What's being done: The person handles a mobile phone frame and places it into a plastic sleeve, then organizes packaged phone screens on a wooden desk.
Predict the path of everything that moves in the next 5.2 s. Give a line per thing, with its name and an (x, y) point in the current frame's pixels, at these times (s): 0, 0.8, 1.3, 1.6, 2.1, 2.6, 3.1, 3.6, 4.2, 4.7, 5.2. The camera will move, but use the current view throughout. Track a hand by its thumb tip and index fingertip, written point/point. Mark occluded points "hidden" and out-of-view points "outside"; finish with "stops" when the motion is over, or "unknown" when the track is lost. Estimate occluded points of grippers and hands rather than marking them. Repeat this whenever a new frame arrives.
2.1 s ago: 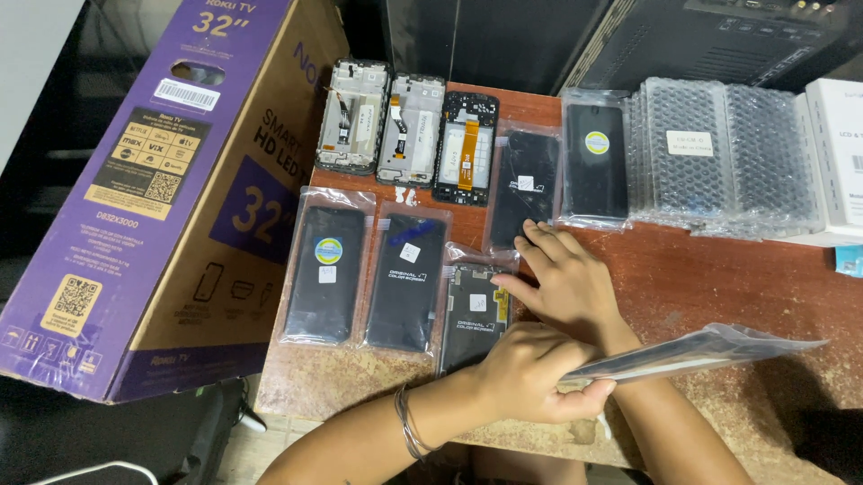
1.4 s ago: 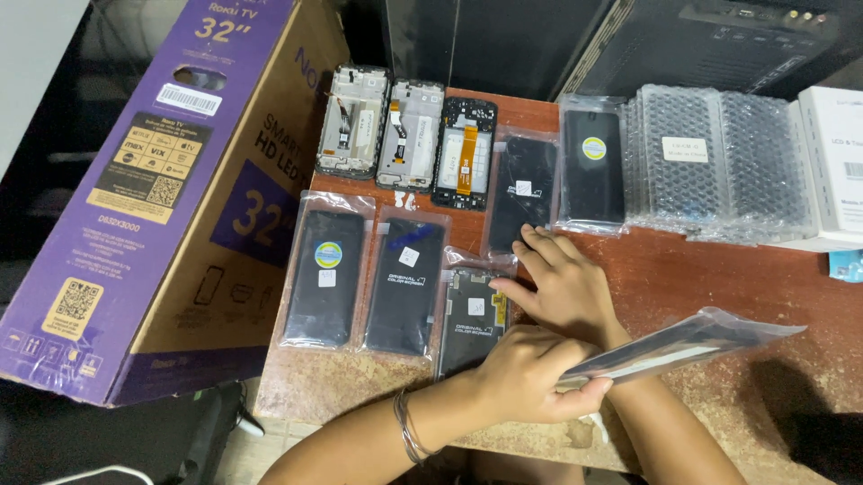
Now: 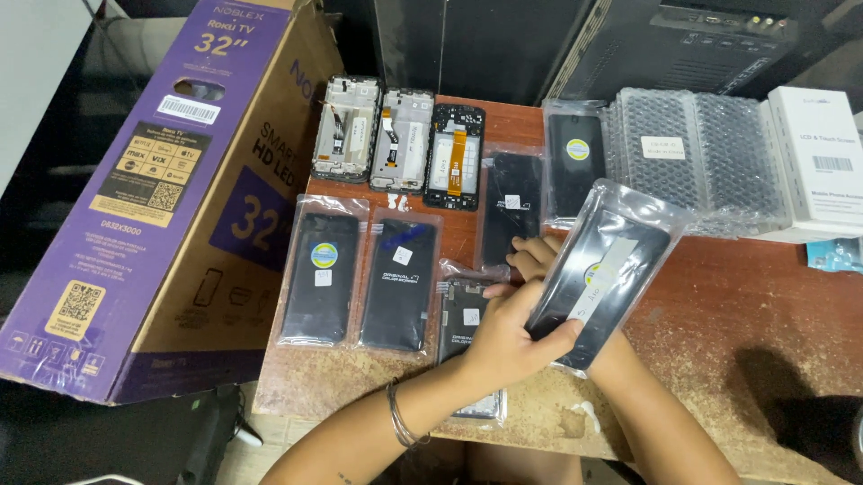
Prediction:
bagged screen with long white tape label: (605, 278) (575, 258) (565, 247) (576, 248) (619, 305) (598, 294) (609, 308) (504, 226) (383, 318) (328, 331) (334, 329)
bagged screen with round yellow sticker: (322, 272) (322, 272) (322, 272) (322, 272) (322, 272) (322, 272) (321, 276) (420, 287) (472, 324) (486, 333) (482, 332)
bagged screen with blue marking: (399, 283) (399, 283) (399, 283) (399, 283) (399, 283) (399, 283) (402, 291) (505, 326) (545, 339) (566, 346) (564, 343)
bagged screen assembly with yellow flex cable: (467, 341) (467, 341) (467, 341) (467, 341) (436, 308) (363, 315) (363, 315) (561, 354) (616, 379) (628, 373) (628, 373)
bagged black screen with small white label: (511, 209) (514, 205) (513, 169) stops
left hand: (577, 321)/(555, 313) (560, 295)/(543, 299) (552, 287)/(535, 291) (552, 299)/(536, 295) (572, 345)/(558, 328) (560, 342)/(538, 332) (561, 351)/(550, 331) (481, 293)/(468, 289) (390, 371)/(379, 347) (340, 380)/(330, 368) (340, 380)/(332, 370)
right hand: (494, 296)/(509, 268) (514, 269)/(503, 234) (468, 273)/(502, 203) (462, 300)/(462, 240) (456, 286)/(471, 245) (411, 330)/(403, 247) (351, 366)/(309, 290) (480, 382)/(456, 324) (506, 420)/(462, 338) (529, 436)/(483, 343) (525, 429)/(480, 343)

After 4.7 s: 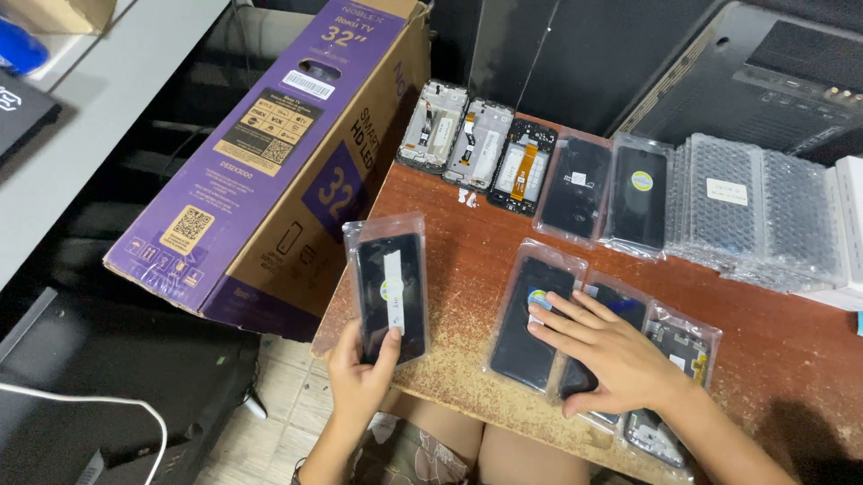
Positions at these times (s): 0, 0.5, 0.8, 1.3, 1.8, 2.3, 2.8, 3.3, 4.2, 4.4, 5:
bagged screen with long white tape label: (391, 288) (395, 289) (392, 292) (391, 298) (390, 298) (388, 302) (385, 305) (386, 304) (385, 304) (386, 305) (340, 311)
bagged black screen with small white label: (576, 186) (576, 186) (576, 186) (576, 186) (574, 188) (515, 228) (471, 284) stops
black phone frame with orange flex cable: (522, 167) (522, 167) (522, 167) (522, 167) (522, 167) (522, 167) (522, 167) (522, 167) (525, 163) (525, 166) (409, 262)
left hand: (395, 334)/(386, 323) (394, 334)/(386, 326) (392, 338)/(382, 328) (391, 342)/(379, 331) (391, 343)/(382, 334) (389, 345)/(381, 339) (387, 348)/(378, 339) (386, 348)/(377, 346) (382, 348)/(377, 337) (383, 349)/(376, 336) (354, 352)/(342, 322)
right hand: (561, 420)/(529, 327) (555, 415)/(526, 327) (542, 332)/(538, 294) (553, 242)/(572, 202) (557, 229)/(568, 218) (496, 274)/(507, 265) (421, 367)/(460, 321) (463, 297)/(490, 225) (532, 207)/(505, 181) (525, 196)/(517, 159) (405, 325)/(414, 330)

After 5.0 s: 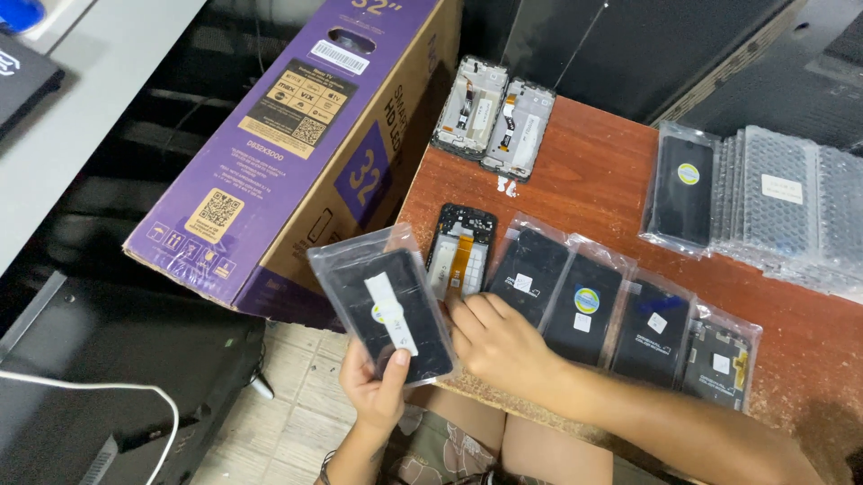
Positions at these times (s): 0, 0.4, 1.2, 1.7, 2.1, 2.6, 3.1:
bagged screen with long white tape label: (386, 310) (421, 297) (586, 150) (573, 141) stops
bagged screen with round yellow sticker: (584, 313) (584, 313) (584, 313) (584, 313) (584, 313) (570, 309) (546, 296)
bagged screen with blue marking: (650, 339) (650, 339) (650, 339) (650, 339) (655, 341) (624, 328) (602, 316)
bagged black screen with small white label: (523, 280) (523, 280) (523, 280) (523, 280) (523, 280) (518, 294) (492, 277)
black phone frame with orange flex cable: (460, 259) (469, 242) (457, 254) (466, 256) (466, 256) (456, 263) (428, 249)
left hand: (401, 353)/(385, 320) (419, 342)/(415, 325) (472, 351)/(468, 304) (493, 362)/(495, 324) (507, 412)/(522, 331) (501, 406)/(514, 339) (480, 372)/(484, 317)
right hand: (458, 326)/(465, 331) (475, 329)/(452, 303) (605, 162)/(605, 151) (575, 164)/(575, 147) (597, 380)/(620, 297) (536, 409)/(551, 335) (513, 387)/(527, 319)

